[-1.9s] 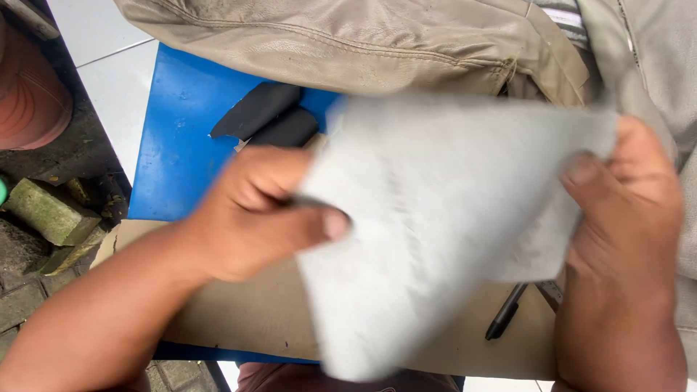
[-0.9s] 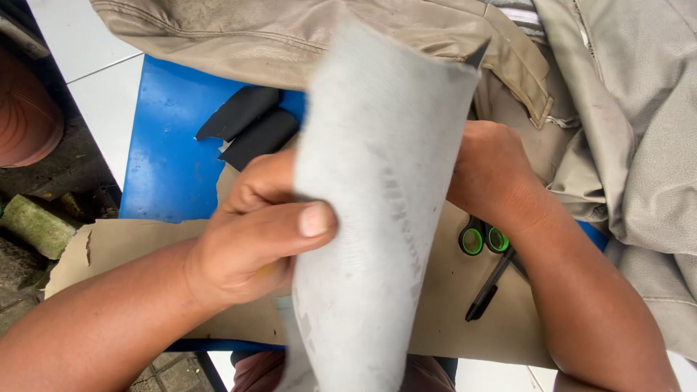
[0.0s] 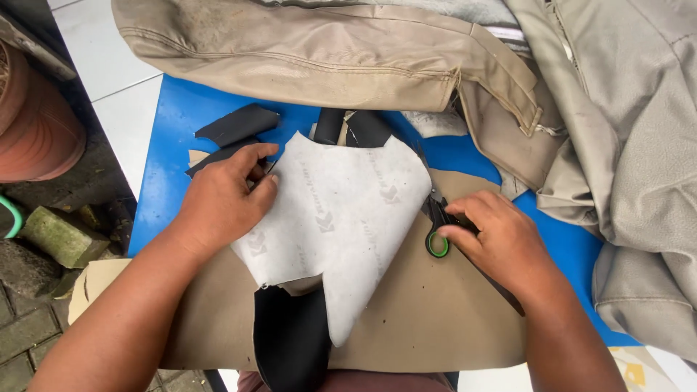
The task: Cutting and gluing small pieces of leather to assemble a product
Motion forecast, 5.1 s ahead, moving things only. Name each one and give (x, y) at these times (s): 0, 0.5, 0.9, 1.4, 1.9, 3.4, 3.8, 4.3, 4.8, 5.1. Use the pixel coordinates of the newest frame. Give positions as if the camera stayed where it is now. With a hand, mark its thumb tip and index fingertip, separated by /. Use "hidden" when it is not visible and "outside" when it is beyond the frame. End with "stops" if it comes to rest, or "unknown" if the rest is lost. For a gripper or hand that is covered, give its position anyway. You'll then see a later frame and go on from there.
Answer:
large black leather sheet with white backing: (332, 229) (341, 209) (325, 218) (338, 217) (316, 203) (297, 288) (275, 284) (288, 233) (272, 179) (284, 177)
black and green scissors: (440, 218) (443, 184) (436, 175) (433, 189) (456, 177) (374, 206) (322, 233) (378, 158) (366, 216) (365, 215)
left hand: (269, 179)/(273, 149) (292, 144)/(291, 130) (262, 167)/(270, 135) (344, 169)/(334, 131) (287, 159)/(309, 97) (286, 275)/(292, 262) (257, 332)/(249, 351) (261, 170)/(276, 167) (185, 88)/(194, 80) (218, 98)/(230, 88)
right hand: (442, 228)/(449, 211) (431, 182)/(455, 171) (449, 215)/(471, 205) (463, 219)/(472, 199) (498, 206)/(498, 193) (408, 238)/(407, 208) (362, 236)/(358, 220) (434, 179)/(435, 160) (415, 283)/(417, 252) (421, 272)/(435, 241)

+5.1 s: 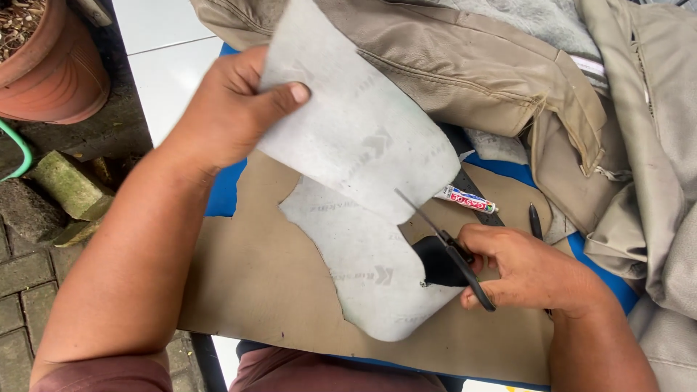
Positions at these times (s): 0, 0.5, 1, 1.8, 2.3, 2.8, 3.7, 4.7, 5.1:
large black leather sheet with white backing: (354, 185) (380, 207) (403, 222) (358, 282) (412, 252) (423, 275) (390, 243) (389, 262) (385, 274)
black and green scissors: (446, 245) (472, 246) (475, 253) (474, 243) (622, 227) (638, 265) (456, 260) (460, 274) (453, 280)
left hand: (307, 93)/(316, 82) (309, 191)/(337, 167) (337, 126)/(352, 142) (438, 310)/(460, 238) (414, 353)/(406, 322) (453, 260)/(453, 234) (404, 205)/(432, 168) (420, 233)/(424, 186) (419, 243)/(437, 159)
right hand: (462, 302)/(480, 272) (492, 297)/(494, 288) (485, 308)/(499, 300) (473, 301)/(471, 278) (530, 226)/(568, 219) (530, 252)/(571, 238) (472, 317)/(492, 289) (465, 328)/(477, 306) (463, 339)/(470, 314)

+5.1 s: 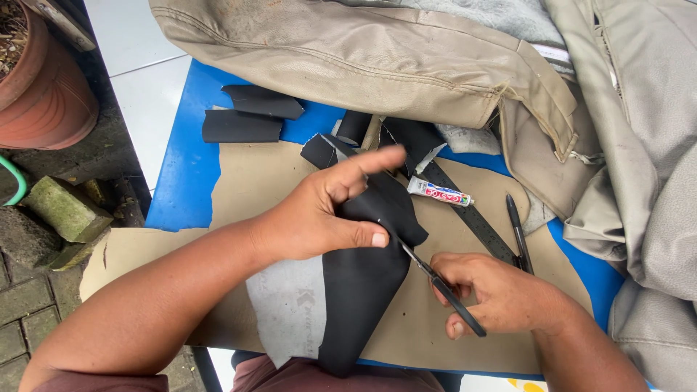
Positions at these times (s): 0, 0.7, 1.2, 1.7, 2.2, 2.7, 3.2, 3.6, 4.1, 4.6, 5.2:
large black leather sheet with white backing: (354, 272) (339, 289) (336, 292) (339, 288) (337, 288) (332, 290) (338, 295) (333, 297) (332, 296) (330, 280) (333, 294)
black and green scissors: (430, 274) (412, 282) (408, 282) (426, 285) (410, 279) (423, 282) (424, 285) (412, 287) (411, 282) (426, 274) (413, 282)
left hand: (385, 239)/(398, 155) (375, 262)/(367, 253) (380, 267)/(367, 257) (389, 259)/(394, 245) (382, 264)/(383, 250) (388, 259)/(412, 237) (392, 268)/(388, 258) (389, 273)/(390, 262) (389, 268)/(385, 261) (380, 247)/(383, 234) (387, 274)/(388, 261)
right hand: (441, 332)/(450, 307) (445, 346)/(441, 319) (425, 342)/(430, 321) (468, 348)/(432, 325) (436, 356)/(438, 315) (452, 335)/(441, 318) (472, 346)/(438, 330) (448, 344)/(431, 329) (430, 338)/(434, 329) (461, 345)/(451, 320) (434, 356)/(433, 316)

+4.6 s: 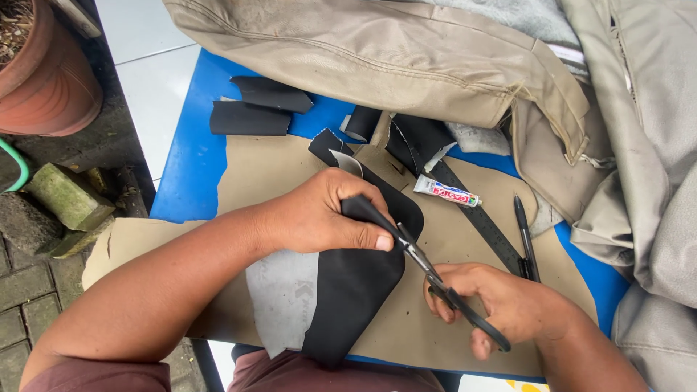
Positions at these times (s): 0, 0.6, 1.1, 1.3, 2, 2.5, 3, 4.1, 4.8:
large black leather sheet with white backing: (338, 278) (340, 292) (338, 294) (340, 296) (343, 286) (345, 292) stops
black and green scissors: (433, 274) (420, 282) (418, 282) (418, 284) (438, 273) (437, 283) (433, 282) (435, 266) (437, 282)
left hand: (389, 246)/(391, 233) (395, 273)/(396, 260) (396, 278)/(396, 267) (400, 283)/(397, 270) (404, 248)/(412, 241) (407, 259)/(416, 254) (405, 264)/(415, 259) (406, 254)/(419, 241) (407, 259)/(420, 253)
right hand: (469, 347)/(457, 321) (441, 357)/(439, 317) (435, 360)/(441, 319) (455, 351)/(430, 322) (464, 336)/(439, 315) (454, 356)/(440, 318) (458, 352)/(436, 318) (441, 332)/(437, 316) (446, 361)/(435, 314)

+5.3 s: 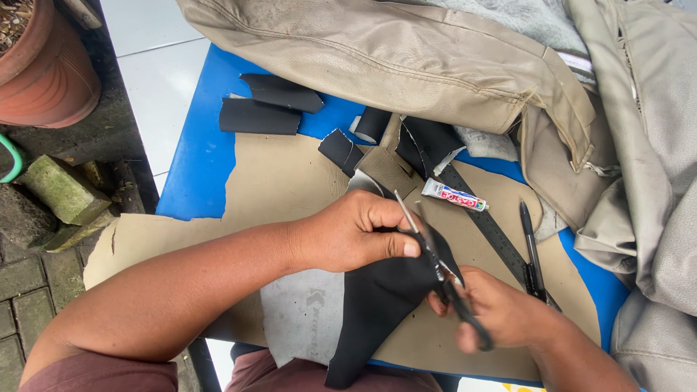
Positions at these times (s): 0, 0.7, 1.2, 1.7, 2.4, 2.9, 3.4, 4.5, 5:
large black leather sheet with white backing: (354, 294) (355, 297) (354, 298) (354, 297) (357, 297) (355, 299) (360, 311) (381, 301) (365, 297)
black and green scissors: (442, 274) (439, 280) (438, 282) (440, 281) (439, 278) (460, 274) (558, 237) (485, 245) (491, 246)
curled black leather offcut: hidden hidden hidden hidden hidden hidden (433, 250) (554, 179) (554, 179)
left hand: (418, 249)/(427, 245) (417, 261)/(427, 257) (415, 265)/(424, 260) (418, 269)/(431, 262) (417, 261)/(409, 259) (385, 251)/(416, 248) (408, 268)/(446, 287) (404, 257)/(421, 220) (395, 265)/(420, 243)
right hand: (453, 337)/(440, 315) (470, 352)/(445, 321) (443, 354)/(445, 321) (462, 351)/(446, 322) (427, 330)/(450, 327) (508, 344)/(464, 337) (467, 249)/(488, 221) (445, 262)/(455, 217) (452, 261)/(461, 227)

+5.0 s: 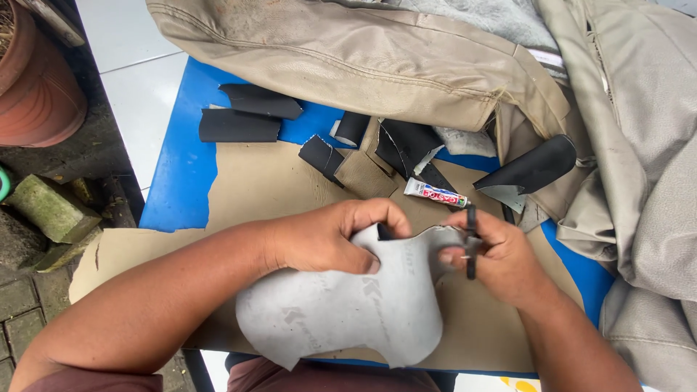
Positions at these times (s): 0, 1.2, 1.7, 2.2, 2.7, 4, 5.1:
large black leather sheet with white backing: (348, 299) (336, 253) (332, 242) (335, 256) (315, 259) (292, 265) (312, 296)
black and green scissors: (472, 242) (433, 270) (394, 255) (457, 209) (449, 230) (437, 255) (402, 248)
left hand: (375, 265)/(399, 243) (421, 295)/(433, 217) (418, 263)/(418, 261) (387, 218)/(395, 177) (359, 172)/(315, 183) (295, 186)/(339, 188) (367, 241)/(387, 264)
right hand: (435, 259)/(442, 225) (410, 291)/(423, 271) (420, 271)/(419, 255) (457, 246)/(457, 245) (460, 284)/(464, 263) (465, 290)/(485, 269) (413, 279)/(425, 243)

